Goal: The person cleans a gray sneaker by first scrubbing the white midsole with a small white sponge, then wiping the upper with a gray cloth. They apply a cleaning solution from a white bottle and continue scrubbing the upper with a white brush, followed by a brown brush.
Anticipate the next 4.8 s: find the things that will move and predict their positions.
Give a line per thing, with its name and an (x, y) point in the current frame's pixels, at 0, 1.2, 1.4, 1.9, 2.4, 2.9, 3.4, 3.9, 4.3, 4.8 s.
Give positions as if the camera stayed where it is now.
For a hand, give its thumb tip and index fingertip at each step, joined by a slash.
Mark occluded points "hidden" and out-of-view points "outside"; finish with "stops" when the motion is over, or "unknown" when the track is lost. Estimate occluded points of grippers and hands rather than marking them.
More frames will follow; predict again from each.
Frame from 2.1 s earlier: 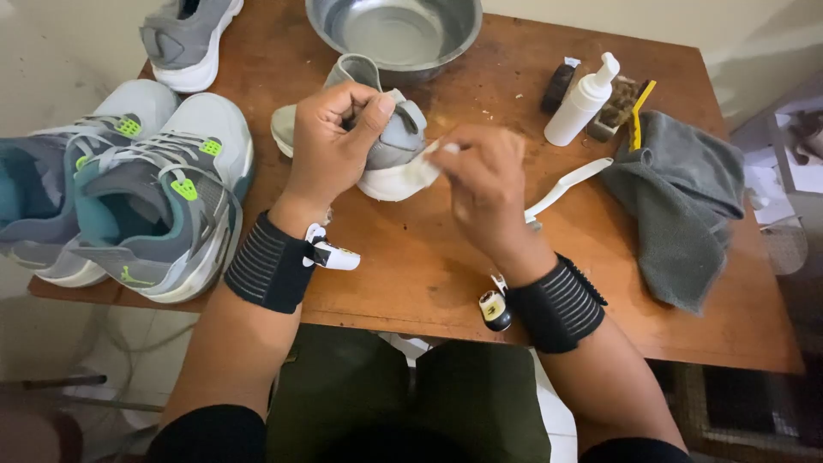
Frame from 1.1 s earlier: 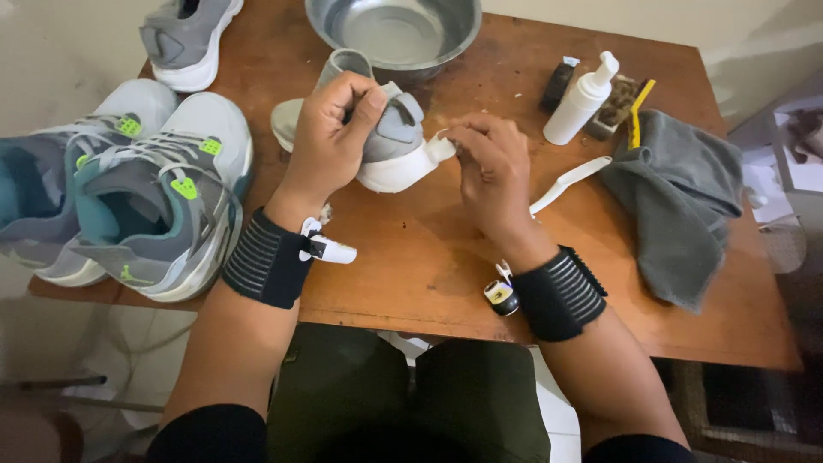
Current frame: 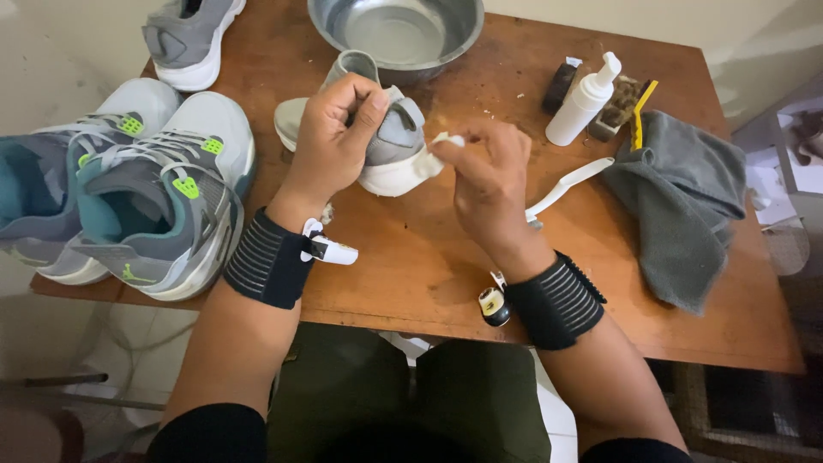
gray sneaker with white sole: (390, 141) (389, 143) (391, 143) (376, 132) (379, 135) (379, 136) (379, 139) (382, 143) (376, 140) (386, 138)
small white sponge: (433, 157) (433, 154) (400, 203) (455, 128) (435, 144) (442, 141) (430, 156) (427, 162) (411, 188) (391, 207)
left hand: (382, 94)/(381, 117) (381, 94)/(380, 117) (386, 98)/(387, 118) (356, 80)/(357, 107) (365, 86)/(365, 113) (359, 84)/(359, 114) (363, 87)/(362, 115) (372, 92)/(371, 120) (365, 89)/(362, 118) (371, 89)/(373, 114)
right hand: (468, 144)/(434, 150) (468, 136)/(435, 147) (416, 177)/(397, 190) (464, 134)/(455, 122) (474, 143)/(441, 145) (456, 141)/(448, 130) (444, 148)/(431, 143) (448, 150)/(430, 152) (431, 167)/(416, 176) (422, 183)/(395, 198)

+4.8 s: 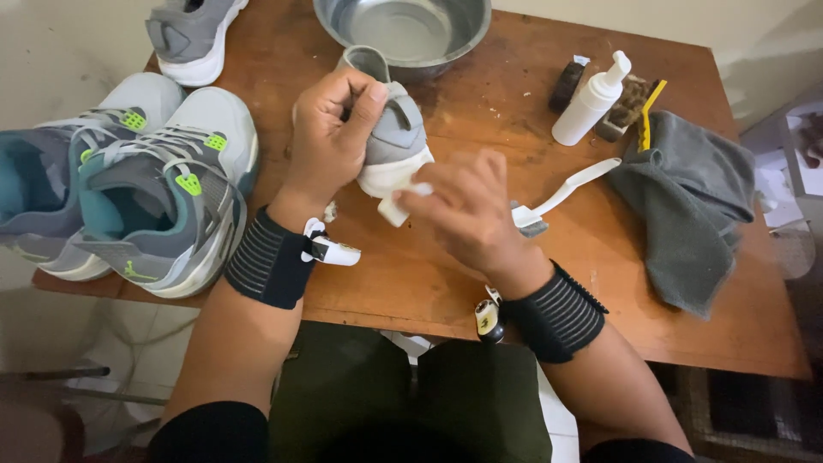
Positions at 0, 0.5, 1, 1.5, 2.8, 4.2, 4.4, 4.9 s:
gray sneaker with white sole: (392, 138) (396, 138) (396, 136) (395, 134) (399, 136) (401, 134) (401, 137) (408, 119)
small white sponge: (396, 207) (390, 211) (401, 201) (428, 177) (398, 203) (431, 166) (442, 152) (433, 162)
left hand: (378, 87)/(379, 113) (384, 88)/(383, 113) (385, 87)/(384, 113) (385, 85)/(384, 112) (388, 87)/(388, 111) (396, 94)/(396, 119) (389, 94)/(388, 116) (356, 81)/(375, 89)
right hand: (428, 184)/(400, 198) (416, 182)/(390, 203) (425, 181)/(402, 190) (463, 156)/(429, 173) (410, 188)/(401, 193) (449, 167)/(412, 178) (475, 141)/(450, 140) (464, 148)/(448, 146)

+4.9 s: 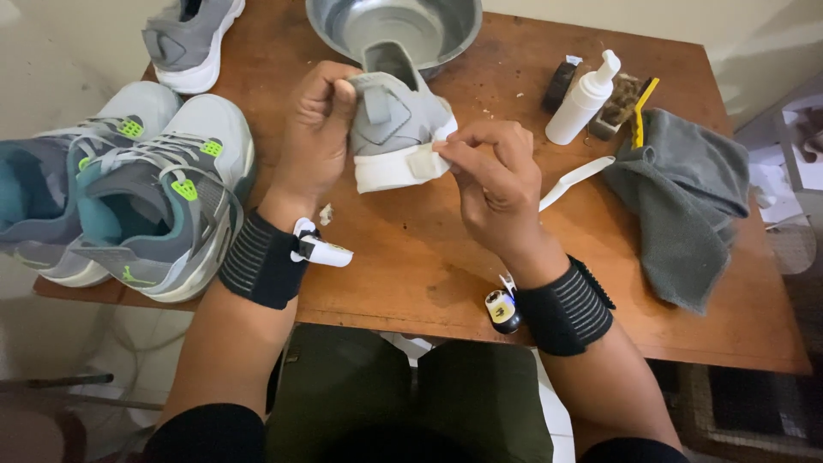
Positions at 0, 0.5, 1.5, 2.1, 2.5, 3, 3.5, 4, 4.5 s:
small white sponge: (424, 162) (413, 172) (405, 190) (393, 196) (428, 157) (432, 157) (430, 164) stops
left hand: (346, 85)/(367, 92) (390, 126)/(378, 125) (394, 108)/(371, 116) (390, 104)/(369, 115) (380, 98)/(364, 112) (383, 100)/(367, 112) (381, 98)/(363, 111) (378, 98)/(363, 111) (375, 95)/(360, 109)
right hand: (455, 148)/(438, 146) (441, 153)/(419, 156) (438, 169)/(409, 180) (420, 179)/(397, 191) (452, 147)/(438, 148) (466, 142)/(438, 143) (459, 143)/(434, 149) (449, 142)/(434, 151) (445, 145)/(432, 159)

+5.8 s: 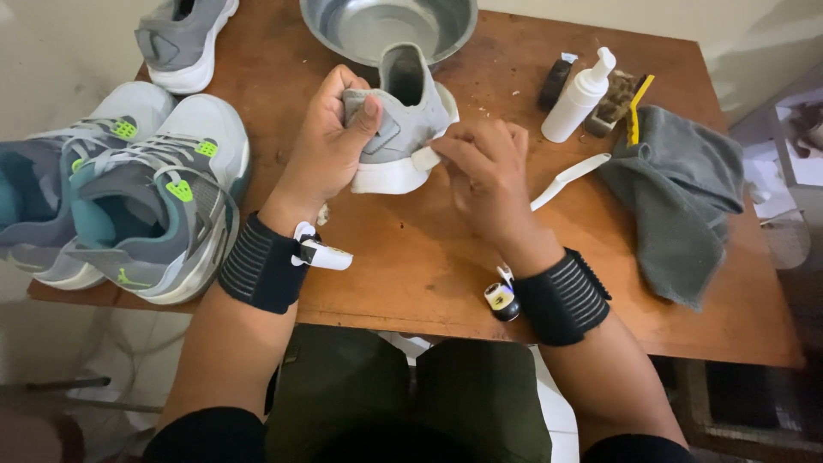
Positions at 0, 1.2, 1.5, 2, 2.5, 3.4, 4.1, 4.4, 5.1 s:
small white sponge: (424, 158) (411, 169) (399, 179) (384, 185) (408, 180) (427, 160) (431, 157) (411, 186) (426, 173)
right hand: (448, 143)/(433, 147) (443, 150)/(421, 156) (422, 164)/(405, 170) (418, 170)/(394, 178) (434, 157)/(417, 172) (444, 141)/(431, 147) (448, 138)/(436, 146) (430, 159)/(415, 172) (447, 145)/(428, 159)

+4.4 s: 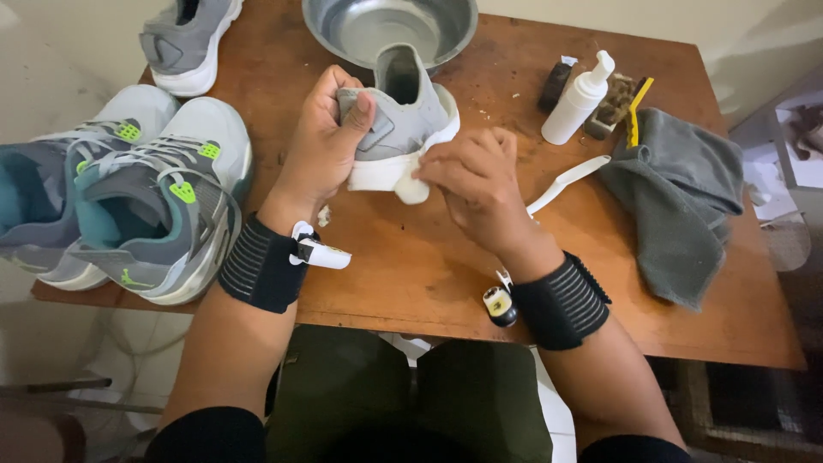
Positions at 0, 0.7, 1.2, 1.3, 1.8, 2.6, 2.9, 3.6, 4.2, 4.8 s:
gray sneaker with white sole: (399, 122) (399, 121) (401, 124) (400, 123) (402, 127) (399, 130) (399, 127) (367, 111) (388, 136) (387, 132)
small white sponge: (411, 188) (426, 175) (405, 170) (422, 159) (420, 166) (510, 167) (517, 175) stops
gray cloth: (674, 207) (674, 207) (674, 207) (674, 207) (674, 207) (674, 207) (674, 207) (639, 177) (503, 132) (438, 172)
left hand: (369, 96)/(355, 110) (369, 95)/(354, 109) (373, 99)/(359, 112) (373, 98)/(357, 112) (378, 102)/(362, 116) (352, 129)/(349, 114) (353, 125)/(348, 112) (335, 90)/(314, 86) (382, 121)/(355, 109) (384, 114)/(357, 114)
right hand: (430, 161)/(416, 174) (448, 147)/(429, 161) (435, 156)/(419, 159) (439, 148)/(433, 149) (448, 151)/(432, 157) (527, 162)/(521, 130) (557, 138)/(559, 149) (738, 128)/(721, 149) (564, 94)/(563, 81) (454, 156)/(439, 152)

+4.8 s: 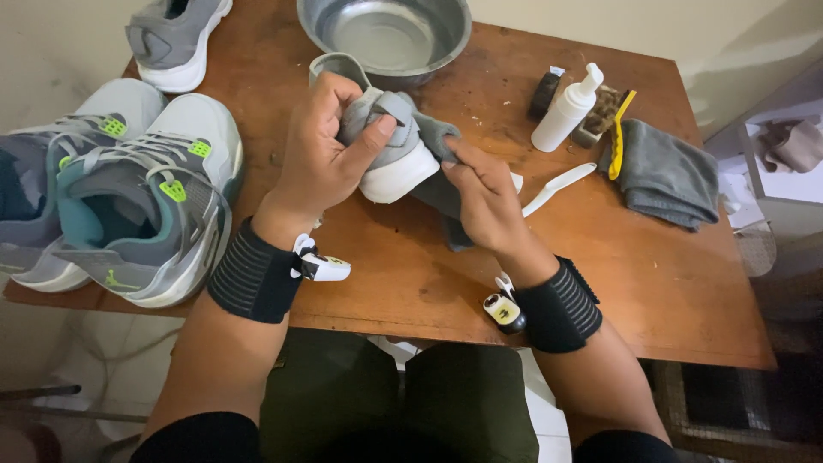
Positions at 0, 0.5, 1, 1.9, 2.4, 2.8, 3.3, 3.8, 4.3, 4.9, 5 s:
gray sneaker with white sole: (388, 136) (362, 129) (377, 135) (383, 137) (373, 137) (364, 125) (375, 110) (372, 106) (371, 102) (383, 115) (385, 115)
gray cloth: (441, 177) (421, 136) (435, 156) (438, 180) (426, 150) (419, 143) (444, 125) (438, 127) (435, 139) (452, 141) (456, 141)
left hand: (387, 118)/(359, 117) (376, 107)/(346, 109) (377, 107)/(349, 108) (378, 112)/(351, 107) (379, 108)/(352, 109) (381, 103)/(355, 103) (398, 124)/(378, 95) (390, 118)/(369, 87) (387, 115)/(371, 86) (395, 124)/(377, 87) (397, 126)/(377, 92)
right hand: (451, 161)/(436, 157) (435, 205)/(411, 192) (453, 174)/(434, 150) (450, 166)/(417, 153) (451, 190)/(429, 176) (430, 194)/(406, 184) (454, 165)/(427, 154) (435, 177)/(417, 177) (416, 187)/(398, 171) (474, 168)/(481, 187) (481, 168)/(490, 190)

